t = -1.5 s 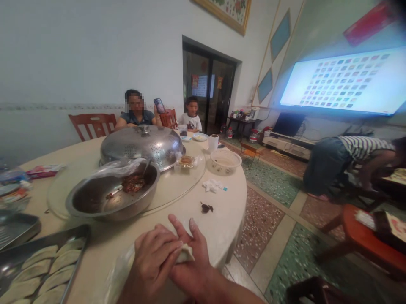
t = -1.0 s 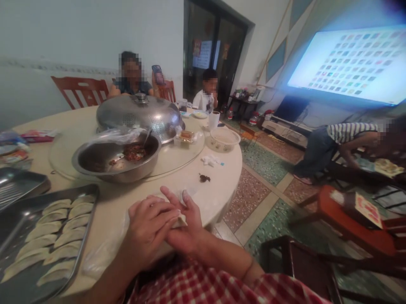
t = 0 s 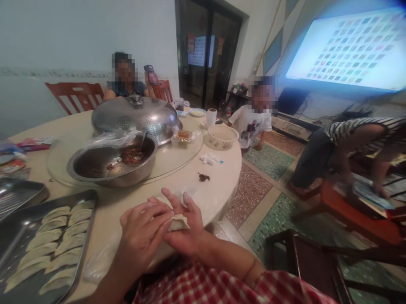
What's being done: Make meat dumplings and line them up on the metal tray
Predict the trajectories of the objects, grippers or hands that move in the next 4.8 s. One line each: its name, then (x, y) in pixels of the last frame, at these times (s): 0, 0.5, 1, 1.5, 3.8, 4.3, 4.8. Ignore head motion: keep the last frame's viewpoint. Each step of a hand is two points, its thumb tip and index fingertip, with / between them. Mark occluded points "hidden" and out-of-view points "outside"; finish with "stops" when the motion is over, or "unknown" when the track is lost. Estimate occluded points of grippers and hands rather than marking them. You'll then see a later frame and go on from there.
folded crescent dumpling: (178, 223) (179, 220) (183, 215) (186, 212) (172, 231) (171, 228) (181, 223)
left hand: (165, 220)/(173, 214) (164, 221)/(170, 210) (169, 216)/(173, 209) (162, 218)/(163, 213) unknown
right hand: (182, 192)/(164, 192) (184, 190)/(166, 190) (191, 186)/(175, 186) (196, 184)/(178, 180) (161, 225)/(152, 217) (180, 198)/(163, 197) (192, 193)/(175, 189)

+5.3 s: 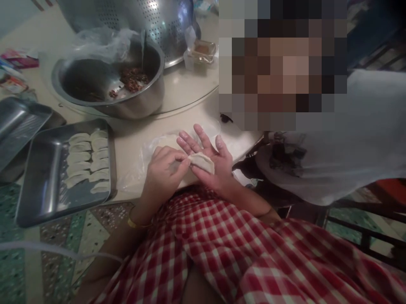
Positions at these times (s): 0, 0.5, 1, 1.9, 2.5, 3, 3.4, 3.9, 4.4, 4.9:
folded crescent dumpling: (202, 162) (203, 165) (200, 167) (182, 184) (199, 180) (199, 182) (199, 183) (197, 183) (188, 179) (187, 178)
left hand: (186, 159)/(188, 162) (192, 160)/(194, 161) (189, 162)/(193, 158) (173, 179)/(179, 175) (199, 176)/(205, 177) (205, 186)/(207, 183) (203, 186)/(206, 180) (196, 183)/(200, 179) (187, 180)/(188, 169) (173, 179)/(173, 172)
right hand: (215, 135)/(194, 127) (212, 137)/(194, 130) (205, 139)/(186, 135) (180, 152)/(155, 153) (190, 152)/(181, 157) (191, 151)/(176, 162) (190, 153)/(173, 160) (188, 153)/(174, 160) (191, 149)/(167, 150) (191, 145)/(167, 146)

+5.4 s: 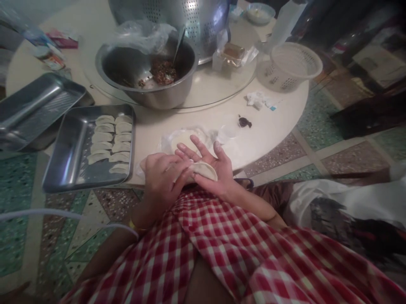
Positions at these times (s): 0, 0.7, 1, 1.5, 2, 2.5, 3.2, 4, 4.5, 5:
folded crescent dumpling: (204, 171) (204, 173) (205, 172) (203, 171) (196, 180) (151, 174) (101, 168) (94, 165) stops
left hand: (188, 169)/(190, 164) (193, 169)/(192, 169) (192, 170)/(190, 167) (191, 169)/(191, 167) (189, 175)/(192, 176) (115, 180)/(124, 179) (93, 168)/(99, 167) (93, 158)/(99, 155) (181, 138)/(182, 136) (180, 140)/(181, 138)
right hand: (212, 141)/(191, 138) (210, 143)/(189, 140) (215, 141)/(192, 138) (209, 142)/(188, 140) (194, 150)/(172, 151) (165, 153)/(144, 159) (201, 136)/(182, 139) (228, 142)/(221, 137) (206, 150)/(201, 145) (205, 151)/(200, 146)

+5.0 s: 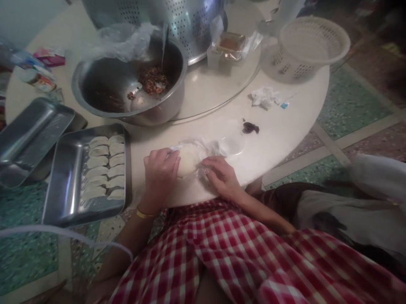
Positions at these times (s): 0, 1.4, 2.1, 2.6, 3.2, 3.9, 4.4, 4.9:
round dumpling wrapper: (188, 160) (189, 162) (185, 171) (162, 177) (174, 155) (159, 143) stops
metal spoon: (164, 47) (164, 47) (164, 47) (164, 47) (164, 47) (145, 54) (137, 58) (128, 63)
left hand: (178, 158)/(179, 154) (181, 156)/(181, 157) (175, 173)/(175, 161) (139, 166)/(179, 157) (163, 147)/(174, 123) (134, 131)/(163, 119) (137, 134)/(167, 122) (137, 135)/(165, 121)
right hand: (206, 171)/(199, 165) (202, 165)/(195, 160) (186, 166)/(181, 153) (171, 225)/(154, 222) (222, 105)/(213, 99) (143, 40)/(148, 49) (99, 53)/(108, 65) (116, 44)/(130, 58)

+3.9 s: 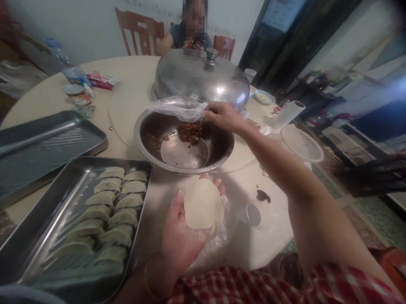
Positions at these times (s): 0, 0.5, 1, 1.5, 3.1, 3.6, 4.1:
metal spoon: (200, 120) (195, 122) (189, 123) hidden (175, 138) (175, 128) (229, 183)
dollop of meat filling: hidden hidden hidden hidden (163, 147) (155, 133) (202, 193)
left hand: (184, 186)/(206, 176) (184, 188)/(206, 178) (185, 190)/(207, 178) (185, 189)/(207, 178) (186, 189)/(207, 180) (175, 188)/(201, 177) (179, 184)/(203, 177)
right hand: (205, 113)/(205, 118) (172, 111)/(171, 119) (191, 113)/(191, 121) (189, 125)/(190, 134) (189, 125)/(186, 126) (195, 121)/(189, 121) (259, 172)/(250, 177)

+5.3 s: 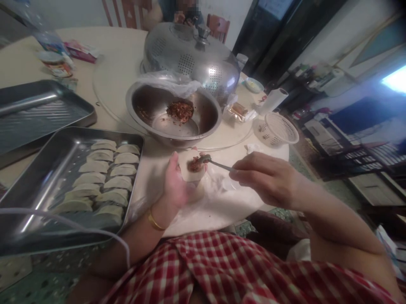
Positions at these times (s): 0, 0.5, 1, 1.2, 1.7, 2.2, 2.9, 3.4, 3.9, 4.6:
round dumpling wrapper: (192, 165) (193, 166) (191, 164) (192, 164) (189, 164) (191, 165) (194, 167) (211, 195) (220, 203) (218, 198)
metal spoon: (219, 165) (214, 172) (215, 151) (214, 160) (216, 163) (205, 103) (201, 97) stops
dollop of meat filling: (194, 165) (195, 165) (192, 164) (193, 165) (190, 163) (192, 166) (195, 168) (213, 196) (221, 204) (219, 199)
left hand: (178, 152)/(196, 148) (180, 153)/(198, 147) (179, 151)/(196, 146) (179, 151)/(196, 146) (175, 150)/(194, 146) (177, 152)/(195, 149) (181, 153)/(200, 150) (202, 177)/(218, 175) (209, 182)/(225, 180) (201, 177)/(226, 177)
right hand: (245, 178)/(232, 181) (233, 188)/(226, 191) (244, 158)/(232, 162) (238, 166)/(228, 168) (249, 169)/(237, 170) (214, 93)/(211, 99) (249, 106)/(240, 106) (234, 181)/(230, 178) (244, 206)/(230, 185) (233, 227)/(226, 201)

